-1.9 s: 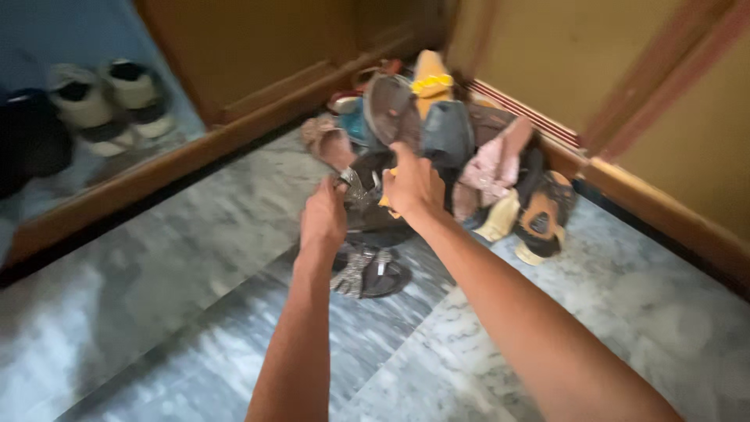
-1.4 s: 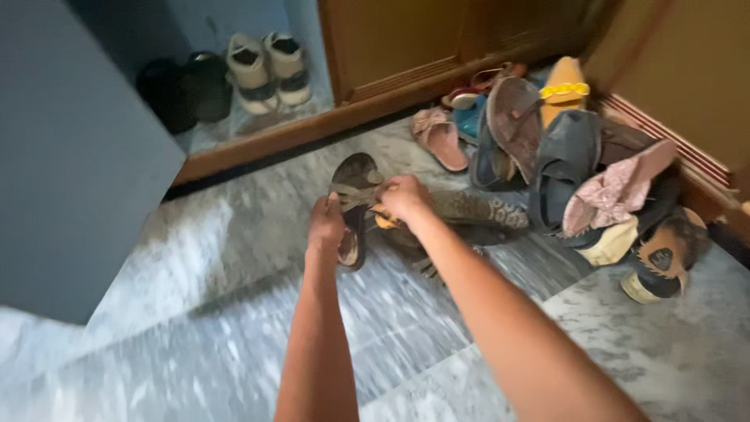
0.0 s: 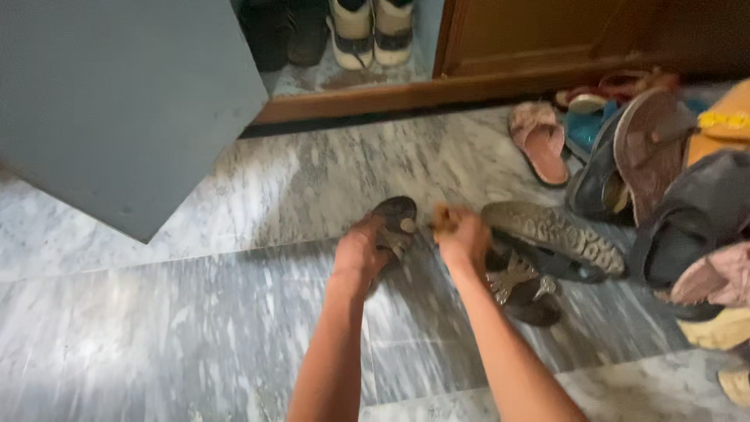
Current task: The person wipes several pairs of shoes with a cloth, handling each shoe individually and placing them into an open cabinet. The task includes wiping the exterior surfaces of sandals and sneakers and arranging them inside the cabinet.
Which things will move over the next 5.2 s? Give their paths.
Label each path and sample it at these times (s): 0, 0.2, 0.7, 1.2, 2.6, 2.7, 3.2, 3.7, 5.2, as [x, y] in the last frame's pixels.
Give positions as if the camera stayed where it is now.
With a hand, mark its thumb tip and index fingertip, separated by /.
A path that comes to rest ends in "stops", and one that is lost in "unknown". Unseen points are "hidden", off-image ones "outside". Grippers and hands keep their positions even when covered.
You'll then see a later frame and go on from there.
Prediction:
dark sandal with rhinestone straps: [390, 232] [391, 227] [383, 242] [374, 249] [373, 237] [375, 241] [378, 237] [378, 235] [367, 245]
orange and black cloth: [443, 220] [401, 211] [395, 203] hidden [392, 213] [390, 219] [385, 209] [399, 218] [379, 218]
left hand: [387, 253]/[381, 220] [384, 252]/[381, 218] [373, 247]/[380, 217] [373, 231]/[384, 219] [358, 236]/[368, 224] [358, 237]/[375, 217] [362, 234]/[375, 219] [361, 235]/[364, 215] [367, 258]/[353, 229]
right hand: [436, 223]/[430, 208] [414, 232]/[394, 214] [395, 212]/[392, 211] [400, 219]/[401, 213] [399, 240]/[393, 229] [399, 244]/[392, 232] [381, 222]/[378, 218] [406, 222]/[398, 213] [379, 230]/[372, 219]

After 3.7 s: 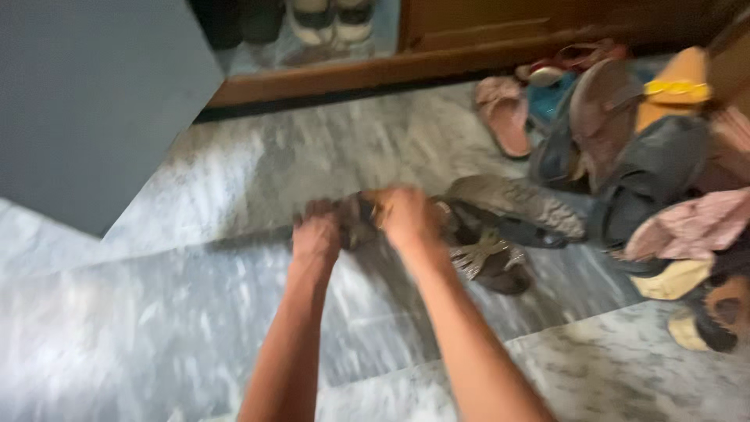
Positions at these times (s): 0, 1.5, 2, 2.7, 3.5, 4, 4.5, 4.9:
dark sandal with rhinestone straps: [355, 220] [344, 231] [350, 241] [347, 231] [358, 218] [361, 203] stops
orange and black cloth: [375, 202] [355, 203] [342, 194] [357, 242] [395, 242] [376, 229] [386, 219] [379, 220]
left hand: [338, 221]/[340, 200] [344, 244]/[329, 215] [350, 252]/[323, 201] [343, 249]/[326, 211] [356, 243]/[341, 231] [358, 224]/[355, 220] [354, 211]/[348, 214] [354, 224]/[350, 223]
right hand: [383, 206]/[374, 196] [355, 215]/[347, 203] [342, 200]/[342, 195] [363, 246]/[359, 239] [397, 250]/[400, 235] [373, 249]/[374, 225] [386, 225]/[394, 215] [386, 218]/[382, 214]

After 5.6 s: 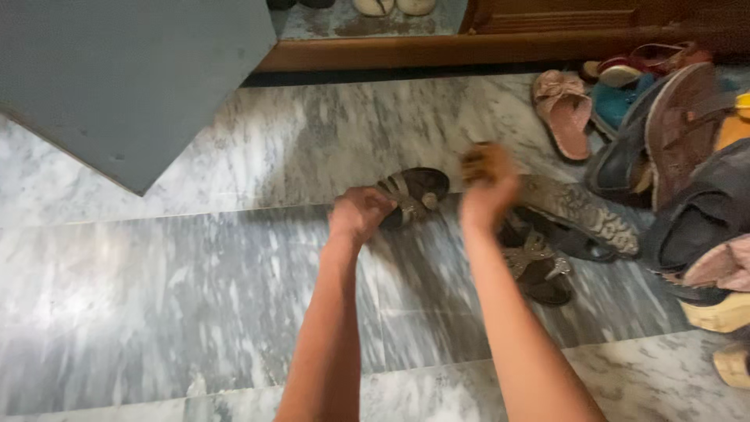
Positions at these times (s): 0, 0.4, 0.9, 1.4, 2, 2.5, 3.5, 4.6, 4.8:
dark sandal with rhinestone straps: [401, 197] [394, 204] [402, 200] [384, 187] [372, 192] [369, 187] [374, 180] [384, 204] [386, 194]
orange and black cloth: [478, 164] [420, 181] [451, 178] [443, 161] [387, 212] [379, 207] hidden [416, 226] [424, 215]
left hand: [391, 206]/[382, 205] [392, 218]/[372, 200] [390, 217]/[348, 175] [370, 205]/[359, 196] [374, 215]/[371, 211] [379, 208]/[352, 173] [358, 186]/[353, 176] [362, 185]/[355, 174] [360, 187]/[345, 190]
right hand: [480, 174]/[481, 147] [423, 204]/[411, 186] [470, 194]/[467, 190] [459, 173]/[443, 151] [391, 232]/[395, 219] [390, 229]/[388, 218] [384, 210]/[379, 193] [435, 245]/[418, 231] [424, 220]/[421, 213]

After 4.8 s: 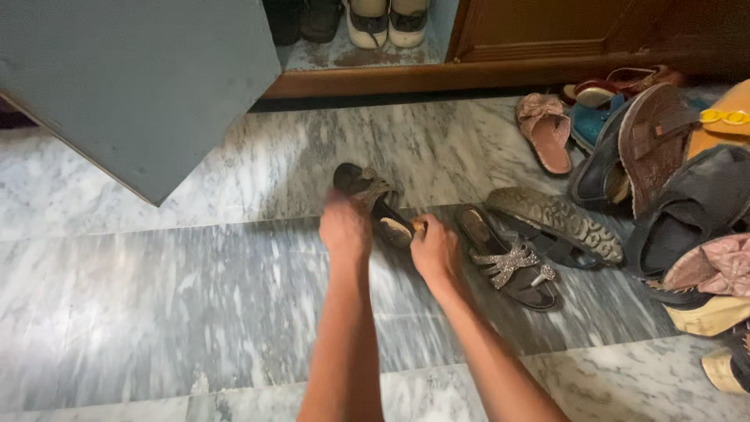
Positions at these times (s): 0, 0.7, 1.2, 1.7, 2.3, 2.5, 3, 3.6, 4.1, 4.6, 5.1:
dark sandal with rhinestone straps: [380, 205] [357, 162] [345, 101] [352, 13] outside outside outside outside outside outside hidden
orange and black cloth: [418, 226] [389, 224] [381, 172] [377, 75] [369, 19] [368, 17] [373, 28] [389, 41] [442, 108] [520, 203] [532, 304]
left hand: [359, 201]/[345, 205] [354, 173]/[357, 175] [353, 111]/[354, 119] [356, 40]/[343, 44] outside outside [351, 3]/outside [363, 20]/[363, 18] [425, 79]/[428, 80] [505, 183]/[510, 174] [517, 280]/[514, 269]
right hand: [419, 231]/[416, 225] [376, 187]/[379, 202] [367, 128]/[370, 141] [373, 30]/[373, 44] outside/[378, 2] outside/[377, 1] outside/[378, 16] [398, 13]/[394, 15] [442, 64]/[436, 63] [524, 175]/[523, 172] [543, 282]/[545, 274]

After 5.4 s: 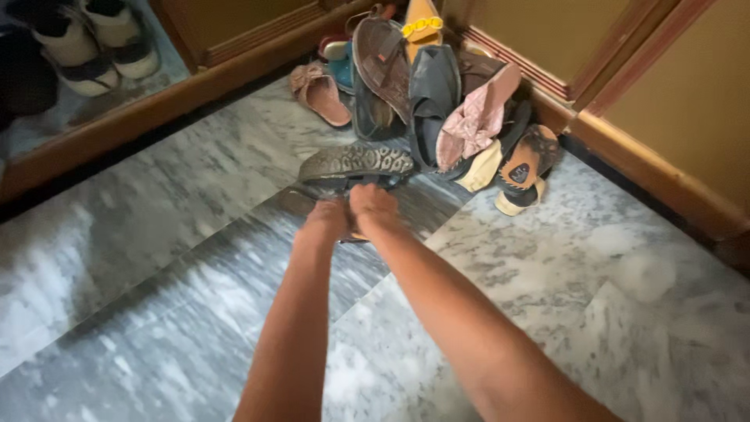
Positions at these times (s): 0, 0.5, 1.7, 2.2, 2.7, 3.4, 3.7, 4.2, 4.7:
dark sandal with rhinestone straps: [334, 223] [262, 243] [220, 245] [217, 241] [219, 238] [222, 240] [216, 237] [224, 242] [220, 246]
orange and black cloth: [357, 233] [276, 247] [225, 217] [220, 203] [231, 188] [216, 203] [224, 233] [183, 217] [193, 200]
left hand: [346, 218]/[341, 209] [269, 232]/[248, 220] [214, 242]/[190, 223] [215, 239]/[191, 213] [220, 237]/[193, 220] [219, 238]/[192, 220] [213, 234]/[185, 220] [203, 252]/[191, 234] [199, 243]/[187, 233]
right hand: [360, 197]/[362, 200] [269, 225]/[266, 209] [263, 233]/[230, 222] [229, 215]/[216, 201] [244, 193]/[236, 179] [229, 204]/[224, 194] [241, 241]/[237, 241] [192, 238]/[172, 226] [202, 207]/[203, 207]

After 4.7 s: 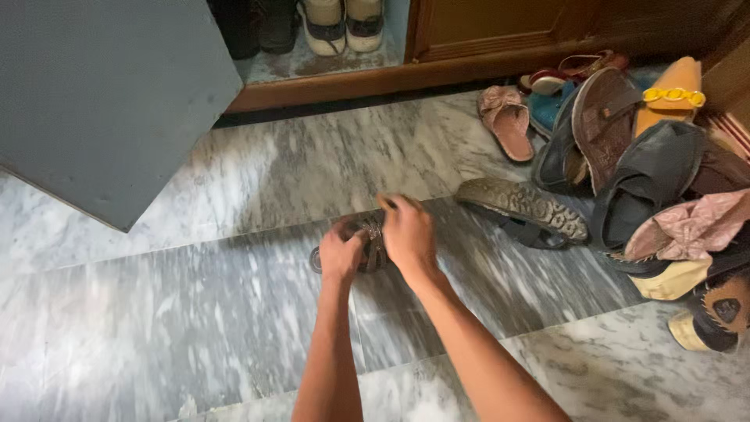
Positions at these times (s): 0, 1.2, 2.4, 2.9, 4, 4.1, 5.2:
dark sandal with rhinestone straps: [368, 243] [387, 204] [352, 152] [364, 144] [329, 148] [323, 151] [356, 176]
orange and black cloth: [386, 203] [439, 205] hidden hidden [356, 193] [371, 194] [364, 174]
left hand: [363, 237]/[355, 222] [375, 197]/[366, 195] [331, 180]/[366, 162] [346, 175]/[377, 162] [291, 154]/[350, 147] [282, 153]/[344, 140] [344, 168]/[342, 165]
right hand: [391, 213]/[389, 212] [448, 210]/[445, 198] [355, 182]/[356, 171] [356, 173]/[357, 171] [352, 216]/[347, 192] [379, 203]/[373, 177] [368, 188]/[359, 173]

